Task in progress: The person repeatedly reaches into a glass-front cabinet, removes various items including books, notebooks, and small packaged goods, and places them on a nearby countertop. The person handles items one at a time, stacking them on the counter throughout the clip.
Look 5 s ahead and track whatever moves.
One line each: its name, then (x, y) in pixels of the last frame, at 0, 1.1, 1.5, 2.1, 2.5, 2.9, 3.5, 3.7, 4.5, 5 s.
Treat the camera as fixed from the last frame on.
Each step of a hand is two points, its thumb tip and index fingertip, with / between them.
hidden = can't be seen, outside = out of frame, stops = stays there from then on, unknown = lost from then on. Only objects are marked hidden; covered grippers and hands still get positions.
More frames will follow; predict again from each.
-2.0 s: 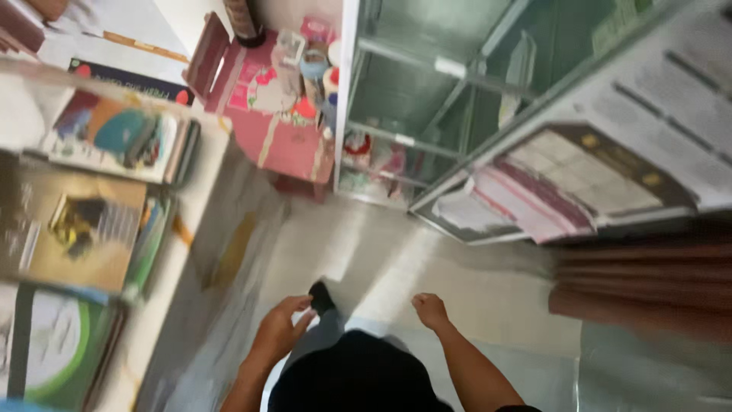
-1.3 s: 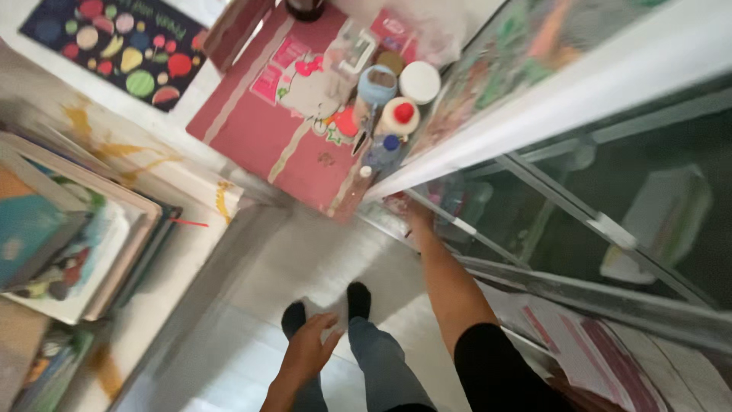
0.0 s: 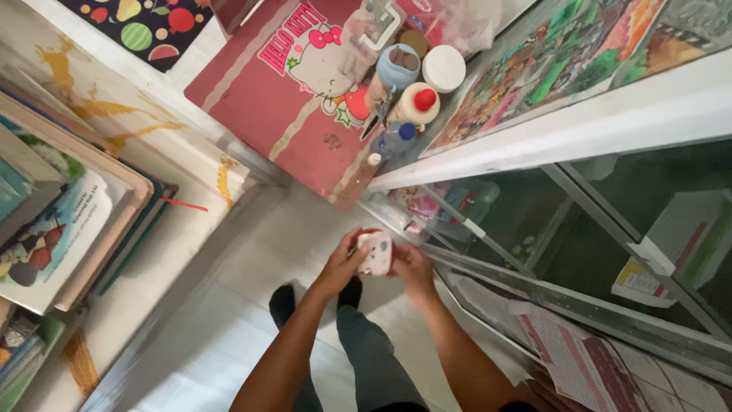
white-pink patterned pouch with red round case: (375, 253) outside outside hidden hidden hidden outside outside outside outside
left hand: (365, 247)/(363, 228) outside/(246, 364) outside outside outside outside outside outside outside outside
right hand: (391, 255)/(389, 248) (375, 242)/(382, 236) outside unknown

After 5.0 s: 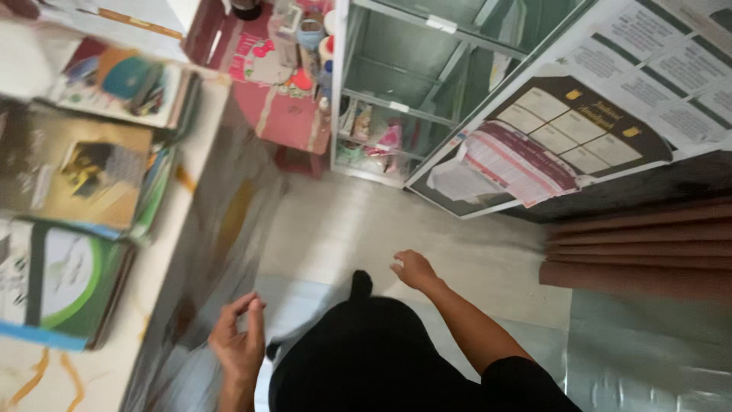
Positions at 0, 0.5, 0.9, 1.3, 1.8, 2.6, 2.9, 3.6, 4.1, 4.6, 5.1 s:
pink princess pencil case with black-white box: (359, 124) (359, 124) (359, 124) hidden hidden (381, 132) (381, 166) (189, 270) outside outside outside
left hand: (256, 303)/(253, 298) (337, 236)/(332, 224) (348, 209)/(342, 202) (348, 205)/(342, 197) (343, 212)/(337, 205) (341, 203)/(334, 199) (346, 204)/(338, 199) (229, 294)/(220, 282) outside/(83, 398) outside outside
right hand: (392, 266)/(396, 257) (398, 221)/(403, 222) (386, 158)/(391, 163) (377, 113)/(386, 116) (375, 119)/(375, 119) (382, 140)/(383, 141) (387, 193)/(383, 189) (251, 273)/(229, 261) (100, 394)/(85, 388) outside outside

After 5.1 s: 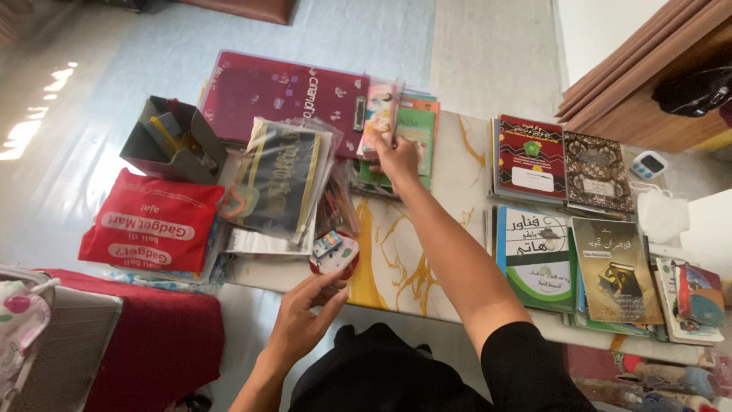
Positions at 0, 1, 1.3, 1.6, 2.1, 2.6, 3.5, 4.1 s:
pink princess pencil case with black-white box: (379, 119) (399, 163) hidden hidden hidden hidden hidden hidden
left hand: (344, 296)/(342, 269) (426, 350)/(436, 336) outside outside outside outside outside outside
right hand: (373, 131)/(376, 139) (447, 359)/(453, 350) outside outside outside outside outside outside

